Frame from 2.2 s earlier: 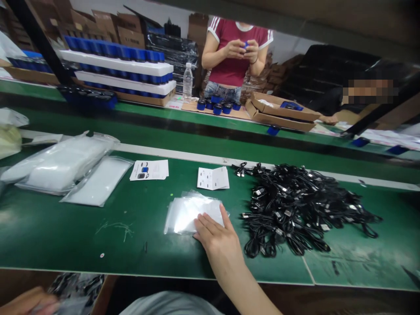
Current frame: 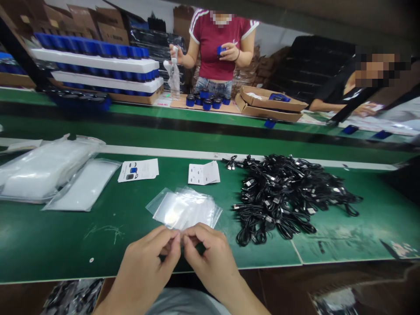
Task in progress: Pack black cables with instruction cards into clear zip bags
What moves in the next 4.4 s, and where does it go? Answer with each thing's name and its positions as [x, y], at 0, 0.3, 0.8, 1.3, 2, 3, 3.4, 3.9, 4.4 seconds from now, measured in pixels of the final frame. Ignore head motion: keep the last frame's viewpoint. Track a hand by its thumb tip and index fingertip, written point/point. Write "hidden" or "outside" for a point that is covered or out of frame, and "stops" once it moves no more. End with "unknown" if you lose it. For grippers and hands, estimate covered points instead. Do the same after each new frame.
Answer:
clear zip bag: [176, 226] [169, 227] [165, 225] [172, 217] [164, 212] [166, 211] [159, 202] stops
folded instruction card: hidden hidden hidden hidden [196, 172] [209, 171] [174, 229] [171, 244] [187, 237]
left hand: [180, 238]/[180, 246] [181, 236]/[184, 247] [176, 234]/[181, 242] [169, 229]/[168, 243] [171, 228]/[170, 240] [171, 225]/[170, 234] [154, 211]/[157, 221] [149, 210]/[152, 220] [172, 221]/[174, 227]
right hand: [188, 237]/[178, 241] [186, 240]/[180, 228] [183, 234]/[174, 229] [196, 223]/[194, 233] [194, 167]/[199, 175] [209, 168]/[209, 173] [183, 238]/[182, 251] [169, 254]/[167, 261] [191, 243]/[186, 253]

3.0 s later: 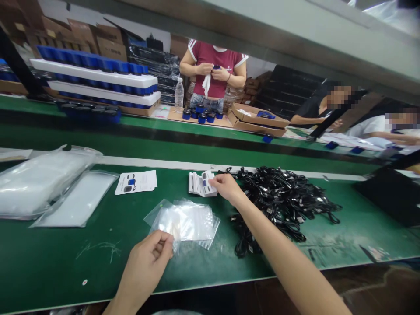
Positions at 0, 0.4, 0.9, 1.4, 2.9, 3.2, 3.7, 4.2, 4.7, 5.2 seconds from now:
clear zip bag: [167, 224] [162, 215] [160, 216] [160, 214] [176, 229] [178, 226] [176, 232] [180, 226] [177, 227] [179, 222]
folded instruction card: [208, 183] [177, 242] [174, 259] [190, 251] [178, 241] [178, 236] [175, 231] [179, 229] [176, 232] [179, 223]
coiled black cable: hidden hidden hidden hidden hidden hidden [267, 239] [241, 251] [191, 243] [201, 251]
left hand: [173, 239]/[171, 249] [158, 224]/[159, 235] [153, 224]/[155, 233] [176, 234]/[177, 240] [198, 262]/[188, 268] [194, 257]/[186, 266] [194, 248]/[185, 258] [196, 242]/[193, 251] [190, 251]/[194, 252] [194, 259]/[198, 263]
right hand: [208, 180]/[208, 185] [187, 251]/[186, 266] [172, 270]/[169, 277] [195, 256]/[189, 267] [195, 258]/[193, 260] [197, 247]/[196, 245] [274, 241]/[260, 236] [243, 254]/[231, 241] [208, 259]/[196, 236] [212, 270]/[196, 245]

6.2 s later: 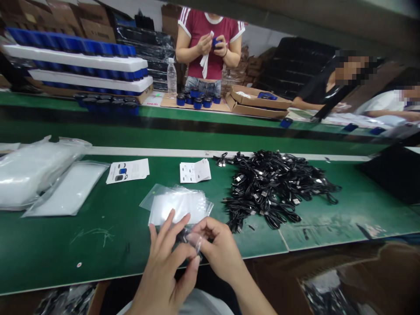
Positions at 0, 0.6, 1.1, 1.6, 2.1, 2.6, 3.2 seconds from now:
clear zip bag: [178, 236] [174, 245] [183, 251] [182, 246] [182, 246] [174, 249] [171, 250]
folded instruction card: [177, 238] [172, 249] [182, 257] [180, 251] [182, 251] [174, 256] [170, 256]
coiled black cable: [184, 238] [171, 246] [181, 255] [180, 251] [183, 252] [174, 262] [170, 257]
left hand: [191, 256]/[192, 260] [179, 241]/[176, 239] [173, 234]/[174, 243] [169, 232]/[170, 241] [178, 233]/[181, 234] [168, 229]/[172, 236] [161, 237]/[163, 243]
right hand: [190, 233]/[193, 231] [193, 244]/[193, 232] [201, 234]/[201, 244] [200, 231]/[200, 239] [194, 227]/[192, 235] [179, 239]/[171, 233] [184, 235]/[182, 244]

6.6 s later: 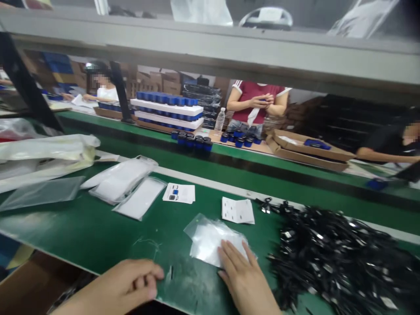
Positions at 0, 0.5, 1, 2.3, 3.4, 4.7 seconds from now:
clear zip bag: hidden [214, 242] [214, 232] [205, 240] [197, 256] [197, 254]
left hand: [168, 278]/[173, 277] [202, 239]/[201, 232] [207, 222]/[200, 225] [219, 254]/[217, 269] [208, 262]/[203, 278] [204, 248]/[201, 262]
right hand: [223, 265]/[216, 250] [226, 268]/[215, 259] [235, 250]/[239, 230] [222, 273]/[213, 250] [225, 263]/[221, 269] [249, 209]/[250, 217]

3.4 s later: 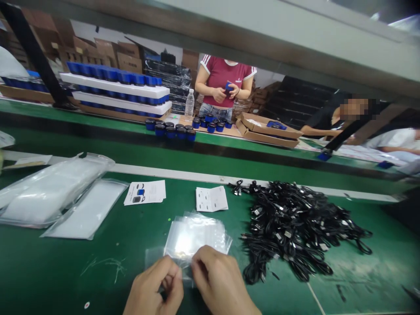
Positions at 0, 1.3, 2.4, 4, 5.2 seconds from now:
clear zip bag: [167, 266] [166, 265] [169, 233] hidden [175, 251]
folded instruction card: hidden [219, 196] [181, 273] hidden [174, 248]
left hand: [179, 270]/[174, 291] [174, 256]/[172, 271] [159, 240]/[158, 249] unknown
right hand: [199, 262]/[196, 270] [221, 198]/[222, 206] [177, 280]/[177, 297] [267, 240]/[258, 239] [209, 272]/[196, 253]

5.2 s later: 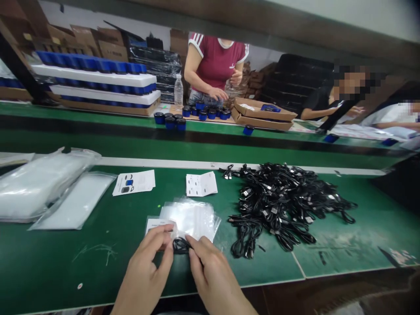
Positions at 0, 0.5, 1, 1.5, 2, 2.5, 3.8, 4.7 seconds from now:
clear zip bag: [161, 233] [166, 232] [177, 240] [173, 255] [188, 271] [187, 268] [189, 268] [184, 267]
folded instruction card: [159, 230] [164, 230] [173, 240] [170, 260] [187, 277] [186, 273] [189, 272] [183, 278]
coiled black cable: [181, 246] [185, 250] [179, 243] [170, 259] [186, 277] [186, 272] [190, 272] [183, 277]
left hand: [172, 243]/[174, 244] [175, 254]/[179, 256] [184, 266]/[189, 277] [185, 259]/[184, 247] [172, 245]/[176, 250] [173, 246]/[171, 258] [177, 248]/[180, 253] [180, 246]/[183, 247]
right hand: [193, 249]/[183, 234] [192, 272]/[175, 248] [196, 244]/[193, 240] [188, 252]/[188, 244] [196, 244]/[197, 254] [197, 242]/[197, 255] [197, 242]/[196, 254] [188, 244]/[187, 256]

